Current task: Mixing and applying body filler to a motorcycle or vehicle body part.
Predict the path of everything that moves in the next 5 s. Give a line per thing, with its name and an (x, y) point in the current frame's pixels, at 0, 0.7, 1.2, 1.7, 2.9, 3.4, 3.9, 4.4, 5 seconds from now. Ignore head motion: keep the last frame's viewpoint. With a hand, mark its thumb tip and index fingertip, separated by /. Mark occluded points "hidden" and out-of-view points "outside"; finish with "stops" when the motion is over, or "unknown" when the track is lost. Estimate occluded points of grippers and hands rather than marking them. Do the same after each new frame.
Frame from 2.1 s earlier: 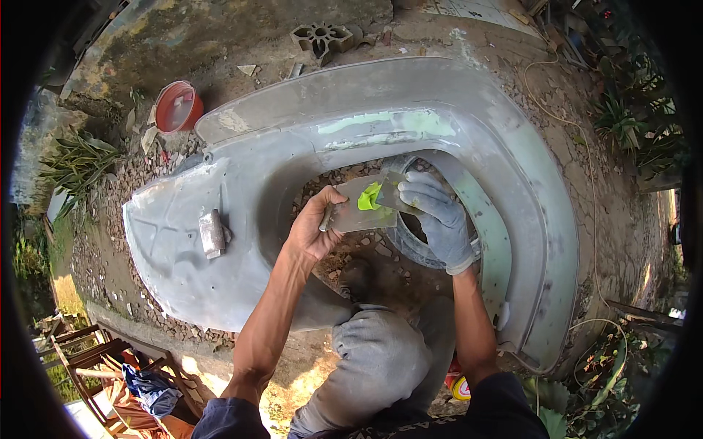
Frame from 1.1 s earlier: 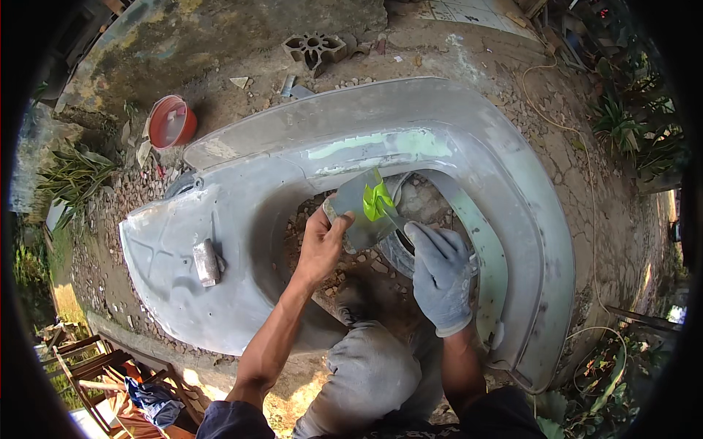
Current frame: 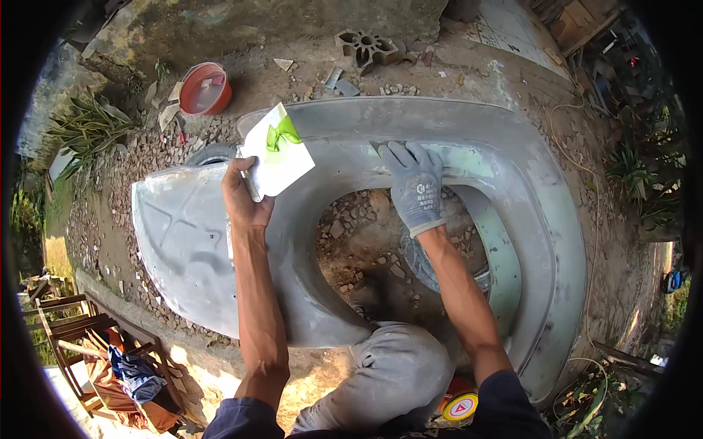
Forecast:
wide metal scraper with green filler: (276, 153) (275, 147) (278, 146) (282, 145) (288, 146) stops
thin metal spreader blade: (382, 151) (375, 153) hidden hidden (364, 152) (374, 150) (385, 149) (379, 148) (372, 148)
left hand: (249, 157)/(263, 143) (246, 155)/(262, 139) (248, 153)/(264, 136) (251, 152)/(267, 134) (256, 152)/(273, 134) stops
right hand: (397, 172)/(386, 150) (393, 179)/(385, 154) (378, 175)/(368, 150) (370, 170)/(361, 147) (377, 179)/(366, 153) (366, 168)/(357, 146) (391, 170)/(383, 152) (369, 171)/(363, 145) (389, 175)/(376, 150)

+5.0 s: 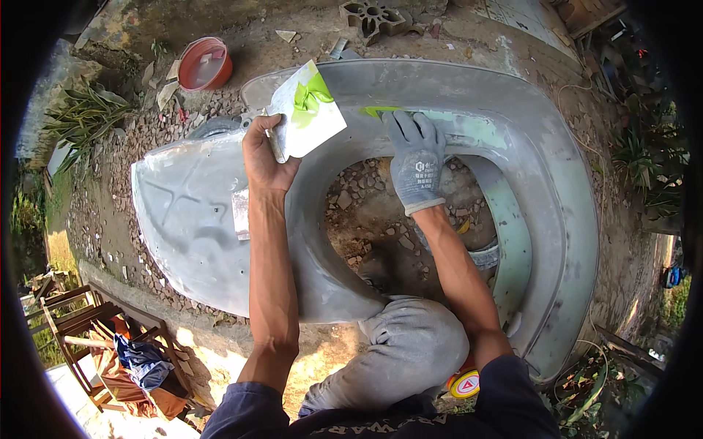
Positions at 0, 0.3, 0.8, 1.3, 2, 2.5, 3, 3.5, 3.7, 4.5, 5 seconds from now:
wide metal scraper with green filler: (303, 111) (303, 111) (303, 112) (304, 112) (304, 111) (305, 111) (308, 112) (307, 112) (308, 112) (311, 113) (353, 132)
thin metal spreader blade: (386, 116) (386, 117) (386, 119) (387, 121) (380, 120) (400, 141) (384, 115) (376, 120) (378, 123) (397, 116) (402, 147)
right hand: (402, 144)/(389, 118) (378, 138)/(373, 113) (385, 143)/(378, 120) (400, 144)/(393, 120) (396, 142)/(382, 120) (419, 160)/(403, 140) (404, 139)/(388, 115) (390, 139)/(375, 119) (398, 141)/(380, 121) (409, 137)/(398, 114) (425, 165)/(411, 143)

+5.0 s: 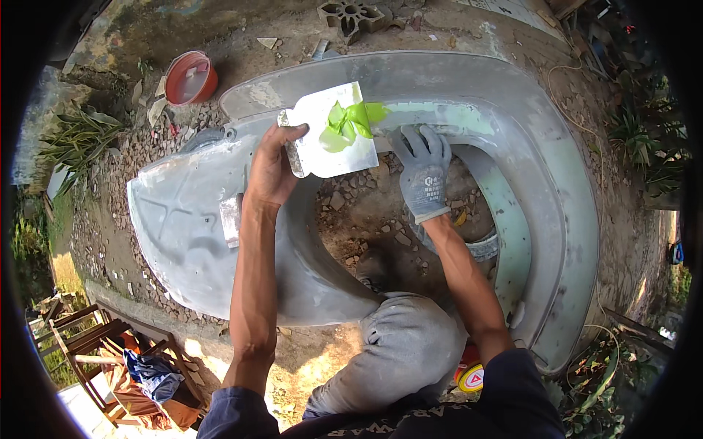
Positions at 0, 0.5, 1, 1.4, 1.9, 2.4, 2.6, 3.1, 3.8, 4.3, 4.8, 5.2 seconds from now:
wide metal scraper with green filler: (331, 132) (357, 136) (338, 127) (321, 123) (322, 122) (318, 121) (318, 121) (315, 119) (314, 119) (331, 124) (339, 129) (330, 123)
thin metal spreader blade: (386, 143) (394, 142) (406, 130) (385, 113) (398, 137) (374, 113) (372, 113) (388, 137) (376, 120) (405, 150) (362, 136) (419, 119)
left hand: (298, 127)/(310, 113) (336, 128)/(344, 120) (309, 122)/(321, 106) (289, 123)/(308, 107) (289, 122)/(308, 107) (288, 120)/(309, 106) (288, 118)/(308, 104) (283, 118)/(303, 104) (283, 119)/(304, 105) (303, 118)/(316, 104) (317, 123)/(326, 102) (303, 119)/(313, 103)
right hand: (410, 159)/(394, 137) (419, 175)/(397, 149) (438, 153)/(420, 133) (399, 138)/(382, 108) (411, 161)/(399, 139) (389, 135)/(374, 112) (378, 135)/(371, 112) (395, 162)/(386, 138) (382, 144)/(374, 123) (423, 185)/(410, 153) (380, 167)/(364, 140) (437, 141)/(424, 120)

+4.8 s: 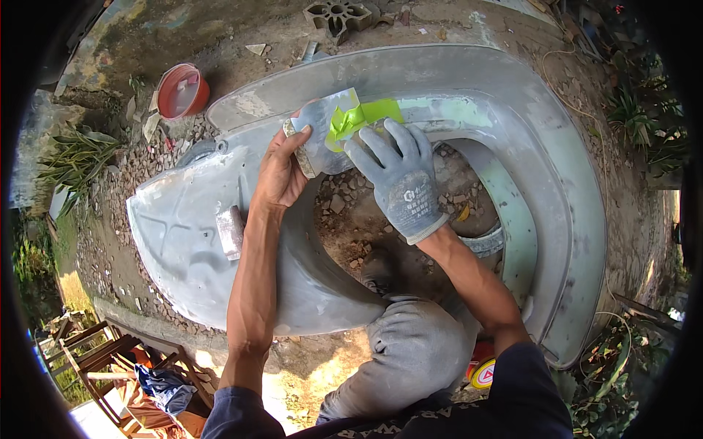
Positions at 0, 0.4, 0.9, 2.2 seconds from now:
wide metal scraper with green filler: (330, 133) (320, 127) (318, 125) (315, 125)
thin metal spreader blade: (354, 138) (412, 116) (403, 105) (398, 118)
left hand: (307, 129)/(315, 106) (292, 126)/(302, 108) (287, 124)/(299, 107) (285, 125)/(297, 106)
right hand: (374, 168)/(356, 143) (432, 138)/(417, 116) (413, 126)/(404, 104) (405, 142)/(396, 119)

